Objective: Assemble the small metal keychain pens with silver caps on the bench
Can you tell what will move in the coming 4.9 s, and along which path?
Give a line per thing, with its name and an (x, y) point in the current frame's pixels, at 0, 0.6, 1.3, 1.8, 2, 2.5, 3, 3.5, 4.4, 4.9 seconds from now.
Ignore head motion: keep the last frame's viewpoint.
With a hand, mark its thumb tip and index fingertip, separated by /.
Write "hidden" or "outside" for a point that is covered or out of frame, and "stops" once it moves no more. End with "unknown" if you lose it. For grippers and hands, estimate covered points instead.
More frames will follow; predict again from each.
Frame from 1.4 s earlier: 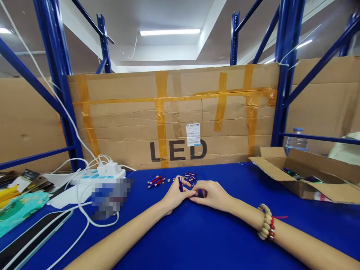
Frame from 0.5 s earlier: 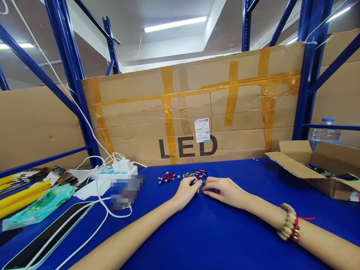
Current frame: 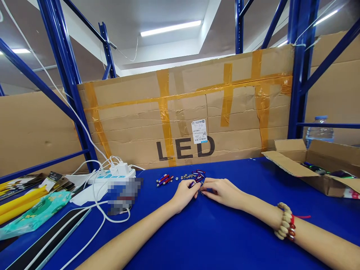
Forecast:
blue metal pen barrel: (192, 184) (192, 185) (192, 185) (193, 185) (193, 185) (192, 185) (197, 181) (200, 183) (203, 191) (202, 189)
small silver button cell: hidden hidden hidden hidden hidden hidden (205, 172) (205, 181) (207, 190) (206, 187)
left hand: (201, 182)/(196, 194) (201, 183)/(196, 194) (202, 183)/(196, 194) (202, 182)/(196, 195) (202, 183)/(196, 196) (202, 182)/(196, 195) (202, 181)/(203, 191) (204, 185)/(207, 187) (206, 193)/(211, 193) (205, 191)/(210, 190)
right hand: (204, 191)/(198, 194) (204, 192)/(200, 195) (203, 191)/(200, 193) (204, 190)/(202, 193) (204, 189)/(203, 191) (204, 189)/(203, 191) (205, 171)/(204, 174) (205, 179)/(206, 183) (206, 190)/(209, 192) (204, 186)/(208, 193)

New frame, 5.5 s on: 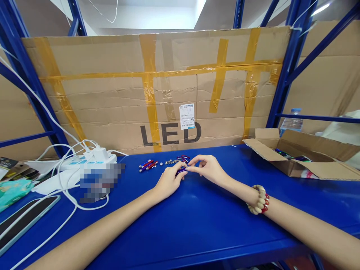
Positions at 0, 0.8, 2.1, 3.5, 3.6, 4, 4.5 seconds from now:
blue metal pen barrel: (181, 171) (183, 173) (184, 175) (181, 170) (178, 167) (170, 161) (170, 161)
left hand: (185, 171)/(188, 170) (187, 174)/(189, 174) (188, 177)/(187, 179) (185, 171)/(186, 170) (182, 167)/(183, 168) (174, 158)/(175, 166) (174, 157)/(175, 167)
right hand: (186, 168)/(189, 167) (189, 170)/(190, 171) (188, 174)/(191, 175) (186, 169)/(188, 171) (187, 168)/(189, 167) (188, 174)/(187, 161) (187, 177)/(184, 163)

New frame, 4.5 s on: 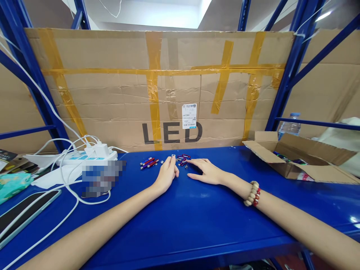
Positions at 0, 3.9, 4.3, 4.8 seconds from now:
right hand: (189, 175)/(185, 162) (194, 164)/(193, 167) (190, 160)/(190, 161) (186, 169)/(186, 167)

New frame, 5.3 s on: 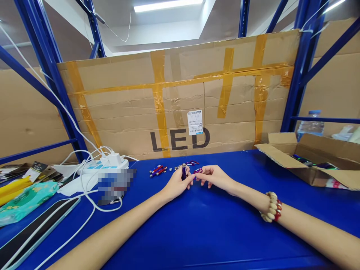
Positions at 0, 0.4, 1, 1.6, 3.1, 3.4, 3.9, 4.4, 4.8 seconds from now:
blue metal pen barrel: (184, 173) (185, 173) (185, 173) (185, 174) (190, 174) (188, 175) (189, 176) (188, 180) (202, 159)
pen end cap with keychain clip: (196, 173) (192, 178) (193, 181) (194, 179) (195, 169) (195, 170) (198, 172) (201, 178) (212, 161)
left hand: (197, 173)/(189, 175) (193, 174)/(188, 175) (193, 173)/(187, 177) (193, 173)/(188, 178) (194, 176)/(195, 178) (194, 175)/(197, 175) (193, 177)/(195, 175) (193, 181)/(189, 174) (189, 179)/(192, 177)
right hand: (194, 174)/(198, 179) (196, 179)/(188, 173) (194, 184)/(194, 186) (195, 181)/(197, 186) (197, 169)/(192, 172) (196, 169)/(194, 175) (196, 172)/(190, 165) (197, 178)/(196, 180) (211, 160)/(209, 161)

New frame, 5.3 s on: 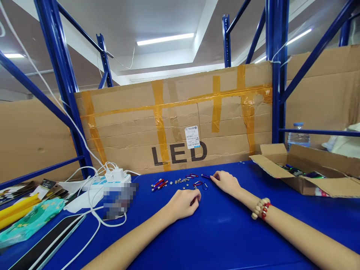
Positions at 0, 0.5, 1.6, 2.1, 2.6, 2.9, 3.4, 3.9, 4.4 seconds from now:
left hand: (195, 200)/(199, 201) (216, 244)/(212, 240) unknown
right hand: (213, 176)/(214, 179) (212, 177)/(212, 180) (195, 221)/(195, 213) (192, 212)/(188, 203) (187, 189)/(184, 186) (184, 186)/(182, 188) (183, 184)/(180, 187) (181, 183)/(179, 184) (185, 185)/(184, 187)

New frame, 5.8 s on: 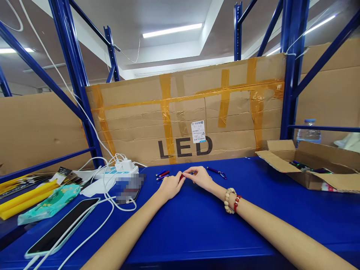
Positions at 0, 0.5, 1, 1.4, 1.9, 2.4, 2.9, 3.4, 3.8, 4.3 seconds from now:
left hand: (184, 178)/(181, 177) (184, 181)/(182, 179) (186, 179)/(182, 179) (184, 177)/(181, 178) (177, 178)/(184, 175) (174, 174)/(176, 170) (182, 174)/(177, 176) (181, 176)/(177, 181) (181, 178)/(177, 182) (181, 179)/(178, 180)
right hand: (183, 174)/(183, 175) (182, 177)/(183, 178) (199, 159)/(197, 164) (190, 167)/(188, 170) (190, 174)/(187, 175) (187, 179)/(183, 176) (185, 184)/(184, 184) (186, 178)/(185, 178) (183, 172)/(182, 169) (180, 175)/(179, 173)

